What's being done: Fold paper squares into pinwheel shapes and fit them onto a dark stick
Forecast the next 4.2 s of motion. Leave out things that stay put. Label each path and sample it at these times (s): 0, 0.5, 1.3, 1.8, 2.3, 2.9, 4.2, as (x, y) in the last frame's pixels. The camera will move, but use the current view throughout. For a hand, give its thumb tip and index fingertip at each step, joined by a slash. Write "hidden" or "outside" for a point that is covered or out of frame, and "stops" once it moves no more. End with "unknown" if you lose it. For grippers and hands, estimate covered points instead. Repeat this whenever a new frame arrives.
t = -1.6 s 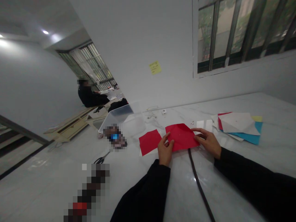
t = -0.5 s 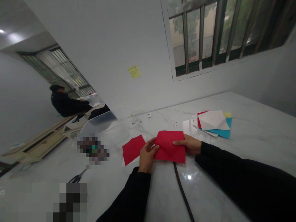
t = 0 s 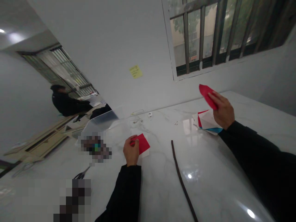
red paper square: (208, 96) (209, 120) (213, 120) stops
red paper square: (142, 144) (148, 146) (159, 150) (171, 153) (175, 161) (179, 146) (177, 143)
right hand: (209, 108)/(207, 98) (205, 122)/(204, 116) (182, 146)/(180, 133) (180, 148)/(182, 148) (180, 151)/(180, 142) (183, 143)/(183, 142) (179, 146)/(180, 148)

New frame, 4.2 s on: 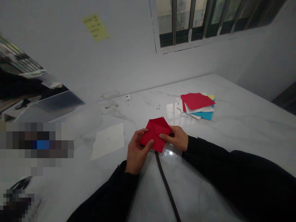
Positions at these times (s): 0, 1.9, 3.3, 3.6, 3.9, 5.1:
red paper square: (156, 134) (161, 130) (166, 124) (165, 126) (163, 131) (159, 132)
left hand: (154, 140)/(148, 132) (138, 135)/(138, 134) (149, 132)/(147, 142) (155, 136)/(151, 138) (158, 140)/(158, 136) unknown
right hand: (159, 137)/(161, 137) (162, 133)/(169, 137) (165, 130)/(169, 131) (164, 133)/(169, 134) (163, 139)/(168, 139) (163, 131)/(160, 128)

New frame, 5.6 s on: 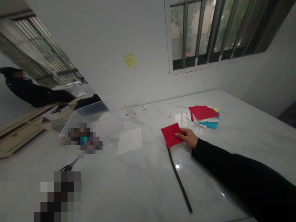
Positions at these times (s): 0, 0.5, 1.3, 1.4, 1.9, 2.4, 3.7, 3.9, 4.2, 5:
red paper square: (172, 134) (172, 135) (171, 139) (171, 141) (164, 137) (157, 134) (158, 136) (158, 136) (159, 137) (164, 139)
right hand: (175, 134)/(172, 133) (175, 134)/(173, 133) (174, 138)/(171, 136) (173, 139)/(171, 136) (178, 132)/(177, 132) (170, 122)/(173, 119) (172, 121)/(174, 123) (173, 129)/(176, 129) (175, 134)/(177, 135) (176, 130)/(176, 130)

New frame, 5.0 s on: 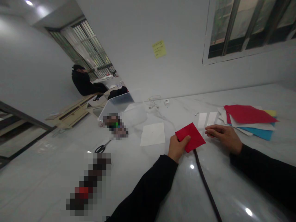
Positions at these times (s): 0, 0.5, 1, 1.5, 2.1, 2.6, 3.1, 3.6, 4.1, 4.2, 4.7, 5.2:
red paper square: (191, 137) (189, 134) (193, 137) (194, 137) (196, 137) (197, 140) (199, 141) (201, 141) (208, 128) (208, 128) (208, 130) (209, 131)
long dark stick: (204, 182) (204, 182) (204, 182) (204, 182) (204, 182) (204, 182) (204, 182) (204, 182) (204, 182) (204, 182) (184, 177) (178, 174)
left hand: (191, 136)/(189, 137) (190, 133)/(188, 134) (197, 136)/(196, 135) (198, 137)/(197, 136) (198, 138)/(198, 137) (200, 142)/(200, 140) (200, 142)/(197, 139) (198, 140)/(196, 136) (192, 133)/(192, 129) (192, 133)/(192, 129) (193, 138)/(193, 130) (191, 133)/(189, 127)
right hand: (206, 130)/(206, 130) (205, 133)/(203, 130) (202, 138)/(199, 138) (201, 139)/(200, 139) (201, 139)/(200, 139) (201, 142)/(201, 142) (202, 142)/(202, 124) (199, 142)/(198, 140) (206, 129)/(204, 128) (207, 128)/(204, 127) (207, 130)/(204, 131) (209, 132)/(204, 130)

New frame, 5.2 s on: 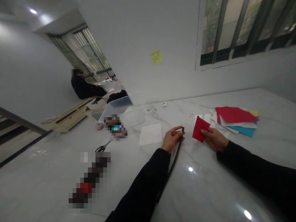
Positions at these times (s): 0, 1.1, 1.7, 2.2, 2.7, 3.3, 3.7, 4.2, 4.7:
red paper square: (201, 129) (200, 137) (198, 143) (197, 143) (198, 142) (198, 141) (197, 142) (199, 138) (205, 127)
long dark stick: (173, 167) (171, 168) (170, 172) (171, 166) (171, 166) (171, 167) (170, 171) (170, 172) (182, 165)
left hand: (185, 132)/(184, 127) (191, 139)/(190, 136) (191, 141)/(191, 137) (191, 142)/(191, 138) (192, 142)/(192, 138) (191, 142)/(191, 138) (191, 145)/(193, 140) (192, 144)/(194, 139) (194, 145)/(196, 140)
right hand: (201, 130)/(197, 129) (199, 139)/(197, 139) (197, 144)/(199, 145) (198, 140)/(195, 140) (198, 139)/(196, 139) (197, 141)/(196, 140) (196, 143)/(193, 139) (198, 137)/(196, 138) (205, 127)/(204, 128)

